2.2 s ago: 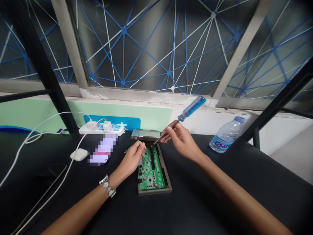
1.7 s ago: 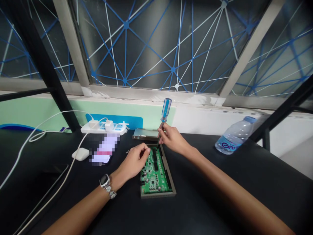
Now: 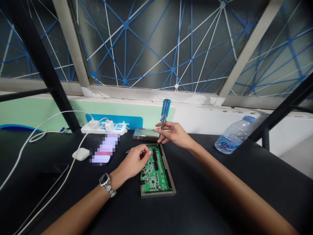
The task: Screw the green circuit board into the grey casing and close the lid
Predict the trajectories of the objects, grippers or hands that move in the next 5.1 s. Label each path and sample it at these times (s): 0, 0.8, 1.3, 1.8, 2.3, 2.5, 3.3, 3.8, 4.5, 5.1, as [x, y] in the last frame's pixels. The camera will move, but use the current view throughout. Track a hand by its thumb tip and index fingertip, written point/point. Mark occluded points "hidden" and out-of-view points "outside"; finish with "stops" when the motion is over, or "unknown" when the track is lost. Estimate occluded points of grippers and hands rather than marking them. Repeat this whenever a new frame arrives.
left hand: [151, 152]/[148, 158] [151, 152]/[149, 158] [151, 153]/[150, 158] [151, 153]/[149, 158] [151, 153]/[149, 158] [151, 154]/[149, 159] [151, 154]/[150, 159] [152, 155]/[150, 160] [147, 158]/[148, 160] [131, 146]/[132, 147]
right hand: [157, 131]/[156, 128] [158, 130]/[156, 127] [159, 129]/[158, 128] [159, 129]/[161, 130] [158, 132]/[159, 133] [157, 131]/[158, 129] [163, 122]/[159, 119] [160, 124]/[159, 121] [161, 122]/[168, 124] [161, 121]/[169, 125]

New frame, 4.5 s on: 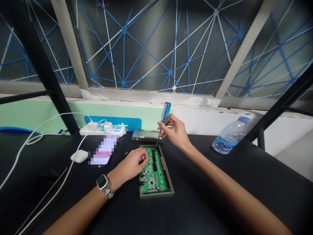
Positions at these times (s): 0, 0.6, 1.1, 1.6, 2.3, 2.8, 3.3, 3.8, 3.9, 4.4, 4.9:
blue-handled screwdriver: [163, 124] [163, 124] [160, 123] [163, 123] [169, 123] [170, 122] [170, 121] [170, 121] [170, 120] [159, 119] [154, 122]
left hand: [146, 159]/[147, 161] [130, 147]/[131, 149] [128, 151]/[128, 152] [131, 148]/[130, 150] [141, 143]/[142, 146] [141, 144]/[142, 144] [141, 144]/[142, 144] [140, 143]/[141, 143] [141, 143]/[141, 143] [142, 143]/[143, 143] [142, 149]/[143, 147]
right hand: [159, 123]/[166, 126] [159, 123]/[167, 126] [158, 124]/[162, 124] [159, 124]/[164, 125] [164, 120]/[169, 120] [165, 118]/[171, 119] [165, 119]/[170, 119] [164, 120]/[169, 120] [164, 120]/[169, 120] [154, 119]/[158, 117] [150, 123]/[153, 121]

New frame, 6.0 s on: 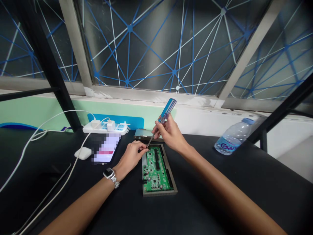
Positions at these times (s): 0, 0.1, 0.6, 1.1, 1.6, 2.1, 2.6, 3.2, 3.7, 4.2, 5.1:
blue-handled screwdriver: [161, 121] [161, 121] [162, 120] [159, 123] [157, 123] [157, 123] [156, 123] stops
grey casing with green circuit board: [158, 170] [158, 170] [158, 170] [163, 173] stops
left hand: [148, 149]/[148, 151] [148, 149]/[148, 151] [145, 144]/[149, 145] [148, 146]/[153, 147] [148, 147]/[152, 147] [159, 141]/[155, 142] [157, 139]/[156, 145] [157, 141]/[157, 145] [156, 140]/[157, 145] [158, 142]/[157, 139] [157, 141]/[157, 138]
right hand: [156, 123]/[159, 122] [156, 123]/[159, 121] [158, 121]/[161, 119] [154, 126]/[157, 124] [153, 127]/[157, 125] [153, 126]/[155, 126] [152, 128]/[153, 127] [153, 132]/[149, 131] [150, 132]/[150, 131] [152, 132]/[151, 132] [152, 132]/[153, 132]

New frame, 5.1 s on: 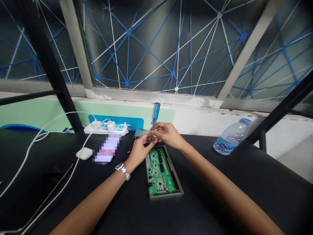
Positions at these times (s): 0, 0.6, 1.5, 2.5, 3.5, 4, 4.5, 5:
left hand: [156, 142]/[156, 138] [154, 141]/[156, 144] [154, 142]/[156, 145] [154, 141]/[157, 141] [152, 142]/[155, 144] [151, 142]/[154, 145] [147, 146]/[150, 148] [148, 145]/[150, 148]
right hand: [151, 133]/[152, 133] [151, 132]/[149, 131] [151, 133]/[149, 133] [153, 125]/[159, 126] [152, 124]/[160, 127] [154, 126]/[157, 126] [153, 127]/[158, 126] [153, 128]/[160, 127]

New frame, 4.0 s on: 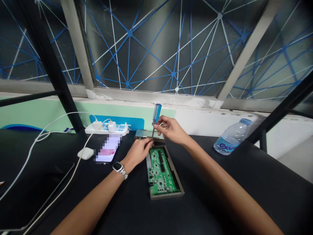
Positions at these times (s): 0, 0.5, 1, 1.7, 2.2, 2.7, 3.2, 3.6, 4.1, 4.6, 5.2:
blue-handled screwdriver: [155, 124] [155, 124] [155, 125] [154, 125] [169, 119] [187, 144] [180, 148] [176, 151] [174, 152] [178, 149] [179, 148]
grey casing with green circuit board: [163, 172] [163, 172] [163, 172] [163, 173] [164, 176] [167, 179] [147, 181] [145, 179] stops
small screw: [129, 152] [129, 152] [129, 152] [129, 152] [129, 152] [129, 152] hidden hidden hidden [146, 149] [150, 152]
left hand: [152, 142]/[155, 145] [148, 146]/[150, 147] [149, 145]/[150, 148] [148, 146]/[149, 148] [149, 147]/[148, 149] [179, 180]/[175, 168] [153, 160]/[142, 161] [134, 150]/[129, 153] [126, 151]/[128, 153] [146, 146]/[144, 149] [149, 149]/[147, 153]
right hand: [154, 126]/[158, 126] [154, 127]/[159, 126] [153, 128]/[160, 127] [151, 128]/[156, 126] [169, 117]/[170, 117] [190, 136]/[188, 139] [184, 140]/[183, 143] [177, 145]/[179, 147] [176, 145]/[178, 149] [175, 146]/[179, 148] [179, 145]/[182, 147]

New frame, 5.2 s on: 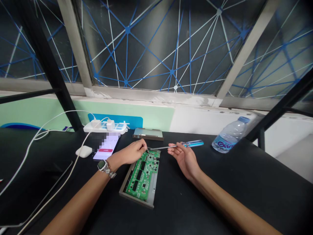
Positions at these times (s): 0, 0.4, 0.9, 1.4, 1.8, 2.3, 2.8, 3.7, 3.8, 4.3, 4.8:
blue-handled screwdriver: [177, 146] [177, 146] [178, 146] [171, 124] [148, 120] [148, 122] [147, 123] [144, 124] [145, 124] stops
left hand: [146, 147]/[145, 151] [147, 147]/[145, 151] [147, 152]/[146, 153] [146, 149]/[146, 150] [146, 147]/[144, 148] [144, 146]/[142, 148] [145, 146]/[144, 147] [149, 139]/[150, 144] [149, 139]/[150, 144] [149, 141]/[149, 138] [149, 140]/[150, 142]
right hand: [176, 143]/[179, 145] [176, 143]/[180, 144] [177, 142]/[179, 144] [167, 122]/[165, 126] [145, 121]/[146, 126] [144, 125]/[145, 129] [144, 127]/[144, 130] [142, 132]/[143, 130] [143, 132]/[142, 130] [144, 131]/[144, 131] [143, 133]/[141, 128]

